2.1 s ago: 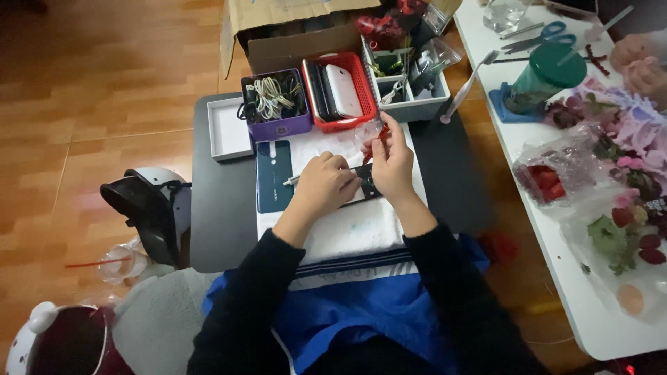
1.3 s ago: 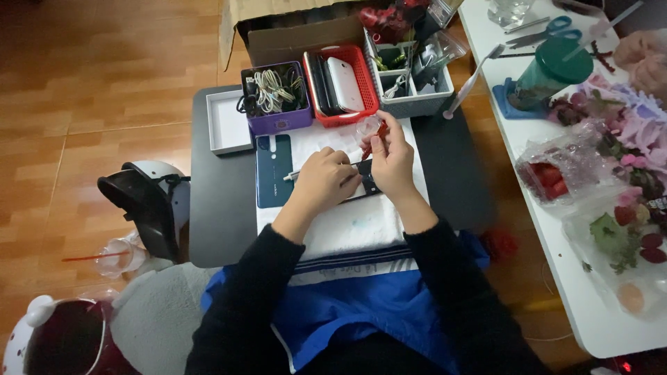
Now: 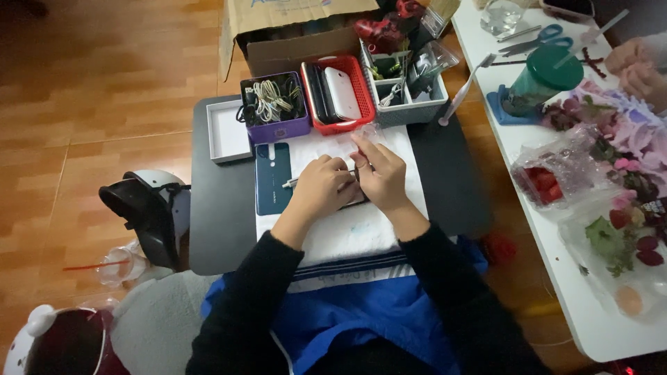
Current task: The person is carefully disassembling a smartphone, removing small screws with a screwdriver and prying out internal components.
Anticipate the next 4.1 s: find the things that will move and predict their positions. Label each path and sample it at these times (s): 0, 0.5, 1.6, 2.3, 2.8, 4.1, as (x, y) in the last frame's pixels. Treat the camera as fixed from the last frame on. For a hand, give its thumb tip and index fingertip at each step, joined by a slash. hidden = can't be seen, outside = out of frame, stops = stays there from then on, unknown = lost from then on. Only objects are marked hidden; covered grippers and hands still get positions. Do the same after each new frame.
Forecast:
red precision screwdriver: (363, 152) (360, 157) (381, 143) (383, 143) (391, 142) (390, 142)
slim silver metal pry tool: (312, 179) (311, 180) (307, 177) (352, 172) stops
left hand: (355, 187)/(353, 180) (355, 187)/(353, 180) (307, 181)/(308, 177) (351, 176)/(350, 170) (351, 179)/(351, 163) (354, 176)/(358, 170)
right hand: (351, 153)/(352, 137) (351, 153)/(350, 136) (388, 136)/(392, 114) (390, 135)/(395, 115) (400, 134)/(407, 113) (397, 134)/(402, 112)

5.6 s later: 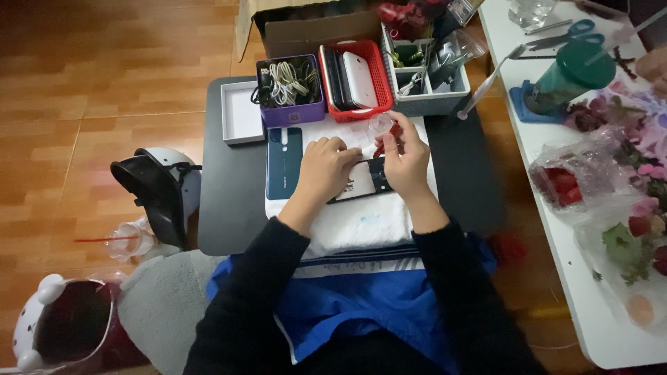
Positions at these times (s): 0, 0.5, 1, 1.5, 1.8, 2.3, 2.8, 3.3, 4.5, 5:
right hand: (388, 132)/(389, 112) (387, 131)/(389, 112) (370, 139)/(379, 120) (364, 144)/(373, 118) (380, 137)/(377, 118) (384, 136)/(381, 115) (373, 137)/(369, 119) (366, 142)/(375, 116) (373, 137)/(380, 109) (371, 140)/(374, 117)

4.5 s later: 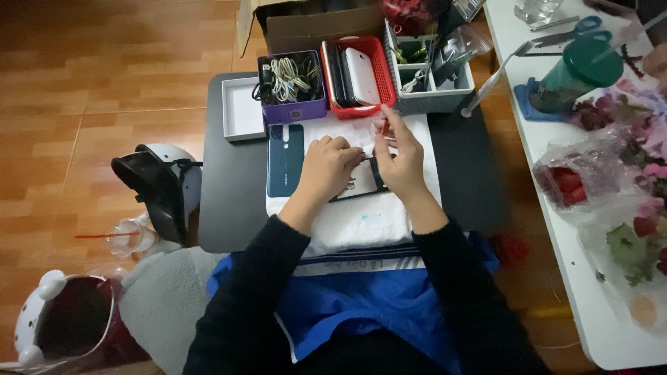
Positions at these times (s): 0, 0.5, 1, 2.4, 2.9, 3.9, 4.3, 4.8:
red precision screwdriver: (382, 132) (382, 134) (390, 136) (410, 133) (411, 132) (411, 130) (413, 132) (388, 146)
slim silver metal pry tool: (359, 158) (359, 158) (358, 158) (365, 162) (365, 158) (361, 155) (358, 151) (353, 144)
left hand: (359, 156)/(360, 153) (358, 158)/(360, 153) (359, 157)/(361, 152) (371, 165)/(371, 159) (368, 157)/(367, 154) (365, 158)/(364, 152) (364, 148)/(366, 147) (359, 142)/(361, 137)
right hand: (376, 134)/(383, 106) (374, 137)/(377, 114) (396, 131)/(400, 106) (425, 127)/(434, 105) (426, 126)/(434, 105) (422, 126)/(428, 105) (421, 127)/(424, 105) (362, 145)/(365, 137)

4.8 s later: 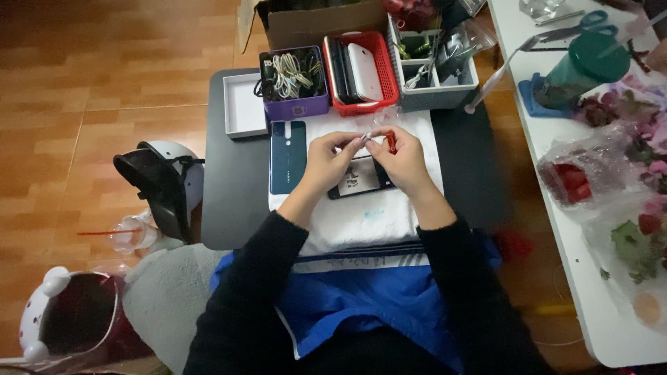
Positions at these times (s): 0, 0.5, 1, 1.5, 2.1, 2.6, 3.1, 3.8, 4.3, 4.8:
red precision screwdriver: (392, 144) (384, 143) (374, 142) (356, 141) (418, 130) (420, 139) (420, 148) (417, 150) (416, 151) (417, 156)
slim silver metal pry tool: (356, 142) (346, 133) (349, 137) (322, 122) (317, 136) stops
left hand: (363, 140)/(365, 134) (352, 129)/(356, 125) (357, 135)/(357, 130) (325, 121)/(324, 118) (321, 139)/(313, 136) stops
right hand: (365, 142)/(369, 135) (359, 139)/(361, 133) (359, 135)/(359, 143) (350, 142)/(354, 141) (441, 106)/(425, 125) (434, 116)/(424, 135) (432, 118)/(425, 139) (426, 119)/(419, 141) (424, 124)/(418, 144) (406, 148)/(404, 134)

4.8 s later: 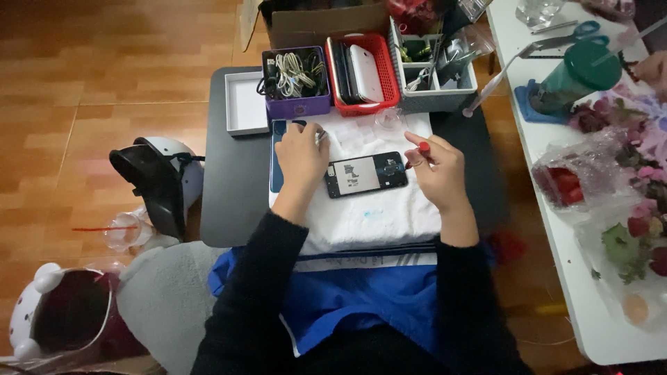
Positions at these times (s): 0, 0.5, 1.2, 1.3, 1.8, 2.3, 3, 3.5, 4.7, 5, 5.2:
right hand: (407, 148)/(405, 135) (418, 153)/(420, 127) (421, 150)/(426, 129) (426, 151)/(429, 130) (410, 152)/(428, 132) (413, 153)/(425, 134) (417, 151)/(435, 130) (409, 155)/(428, 132) (418, 154)/(428, 132) (410, 153)/(428, 132) (420, 154)/(434, 131)

